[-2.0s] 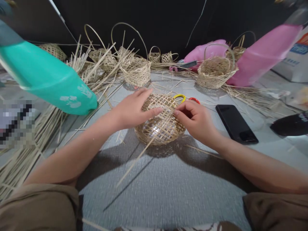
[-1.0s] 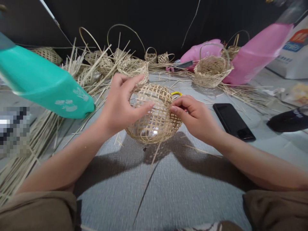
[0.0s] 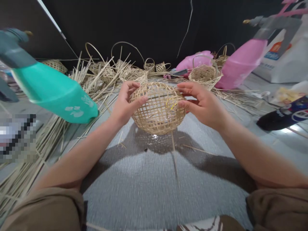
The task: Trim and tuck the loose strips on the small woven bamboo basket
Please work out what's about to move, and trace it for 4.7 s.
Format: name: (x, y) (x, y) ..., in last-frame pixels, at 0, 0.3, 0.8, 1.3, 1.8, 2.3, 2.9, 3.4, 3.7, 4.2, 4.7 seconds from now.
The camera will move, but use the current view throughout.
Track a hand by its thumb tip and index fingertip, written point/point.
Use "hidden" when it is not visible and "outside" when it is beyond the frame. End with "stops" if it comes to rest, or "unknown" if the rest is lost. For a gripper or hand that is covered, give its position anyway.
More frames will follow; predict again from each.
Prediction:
left hand: (146, 98)/(142, 87) (155, 112)/(147, 91) (158, 112)/(146, 92) (160, 115)/(144, 97) (162, 116)/(144, 98) (161, 116)/(144, 98) (164, 118)/(145, 99) (158, 113)/(142, 98) stops
right hand: (176, 103)/(174, 86) (177, 98)/(171, 89) (172, 106)/(170, 106) (169, 106)/(171, 107) (171, 105)/(173, 107) (171, 106)/(171, 108) (175, 105)/(176, 109) (175, 99)/(175, 102) (178, 97)/(172, 99) (174, 103)/(173, 105) (187, 88)/(186, 94)

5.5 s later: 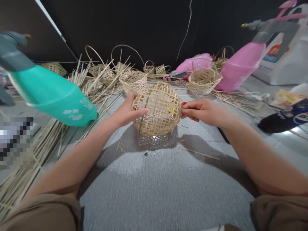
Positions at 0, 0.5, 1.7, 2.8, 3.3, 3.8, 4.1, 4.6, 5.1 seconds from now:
round open-weave bamboo basket: (157, 109) (156, 109) (161, 112) (155, 109) (155, 115) (155, 109) (155, 105) (155, 105) (158, 108)
left hand: (148, 110)/(140, 99) (148, 109)/(139, 99) (153, 114)/(142, 101) (141, 102)/(148, 100) (140, 102)/(151, 107) unknown
right hand: (180, 112)/(182, 118) (184, 111)/(186, 115) (183, 114)/(186, 117) (180, 113)/(179, 114) (181, 117)/(179, 118) (185, 117)/(183, 120) (172, 131)/(179, 130) (171, 128)/(178, 130) (172, 114)/(177, 120)

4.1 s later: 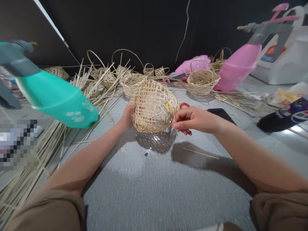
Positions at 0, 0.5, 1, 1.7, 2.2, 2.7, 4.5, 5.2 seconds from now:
round open-weave bamboo basket: (154, 107) (154, 106) (157, 109) (159, 111) (161, 112) (161, 111) (162, 113) (159, 130)
left hand: (137, 103)/(144, 104) (134, 103)/(142, 103) (138, 103)/(147, 104) (141, 106)/(149, 106) (142, 106)/(151, 107) (142, 106)/(151, 106) (151, 131)/(148, 111) (149, 119)/(155, 106)
right hand: (171, 131)/(177, 130) (170, 128)/(176, 130) (170, 115)/(176, 120) (179, 104)/(183, 111) (175, 100)/(180, 108) (174, 104)/(177, 110) (177, 105)/(176, 92) (176, 123)/(164, 106)

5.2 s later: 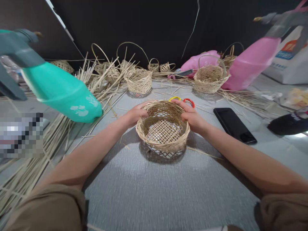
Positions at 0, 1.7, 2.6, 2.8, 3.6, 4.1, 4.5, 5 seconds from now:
pale bamboo basket with tall loop handle: (139, 82) (139, 82) (139, 82) (139, 82) (139, 82) (139, 82) (139, 82) (131, 82)
long thin bamboo strip: hidden hidden hidden hidden (183, 79) (194, 57) (170, 79) (164, 79)
left hand: (153, 116)/(159, 103) (146, 106)/(147, 106) (154, 97)/(159, 92) (157, 90)/(159, 89) (137, 97)/(140, 91) (123, 101)/(124, 96) (146, 90)/(144, 77) (139, 81)/(143, 86)
right hand: (182, 121)/(169, 102) (182, 115)/(176, 113) (164, 93)/(165, 91) (165, 96)/(163, 95) (177, 79)/(175, 81) (198, 60)/(194, 64) (183, 86)/(179, 88) (187, 99)/(181, 92)

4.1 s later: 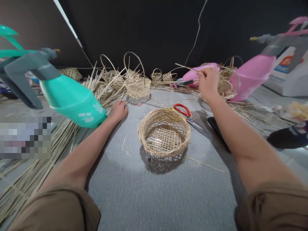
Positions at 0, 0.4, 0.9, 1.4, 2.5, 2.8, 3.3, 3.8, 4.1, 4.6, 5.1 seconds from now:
round open-weave bamboo basket: (164, 135) (164, 135) (164, 135) (164, 135) (161, 122) (157, 128) stops
pale bamboo basket with tall loop handle: (138, 89) (138, 89) (136, 94) (125, 107) (121, 103) stops
long thin bamboo strip: (195, 71) (172, 91) (165, 92) (167, 54) (92, 145) (68, 162) (85, 172) (97, 173) (98, 172) (96, 174) (97, 171)
bunch of thin bamboo strips: hidden hidden hidden hidden hidden hidden (154, 86) (154, 86) (150, 93) (150, 80) (167, 101)
left hand: (127, 107)/(127, 103) (149, 100)/(147, 88) (143, 93)/(147, 96) (128, 78)/(133, 79) (144, 123)/(148, 127) (138, 120)/(146, 126) (139, 130)/(141, 114) (142, 133)/(143, 113) (141, 134)/(143, 114) stops
right hand: (198, 73)/(195, 77) (183, 97)/(180, 99) (187, 110)/(182, 103) (201, 108)/(204, 91) (180, 114)/(174, 108) (174, 127)/(166, 113) (172, 99)/(172, 95) (164, 94)/(167, 89) (165, 97)/(165, 99) (171, 101)/(170, 102) (183, 94)/(186, 91)

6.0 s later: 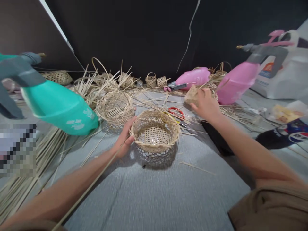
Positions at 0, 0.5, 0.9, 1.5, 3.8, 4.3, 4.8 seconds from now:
round open-weave bamboo basket: (155, 133) (156, 133) (156, 132) (158, 129) (164, 147) (164, 149) (162, 148)
pale bamboo basket with tall loop handle: (116, 109) (116, 109) (116, 109) (115, 109) (129, 92) stops
tightly woven bamboo basket with loop handle: (198, 97) (202, 96) (174, 78) (152, 87) stops
long thin bamboo strip: (91, 185) (92, 190) (94, 189) (108, 182) hidden hidden hidden
flat greenish bamboo strip: hidden hidden hidden hidden hidden (107, 88) (120, 57)
left hand: (133, 140)/(136, 119) (134, 139)/(137, 119) (134, 139)/(137, 119) (128, 126)/(125, 110) unknown
right hand: (190, 105)/(195, 91) (206, 100)/(212, 91) (179, 85)/(182, 76) (161, 107)/(159, 104) (179, 135)/(169, 123) (179, 136)/(168, 125) (177, 136)/(167, 125)

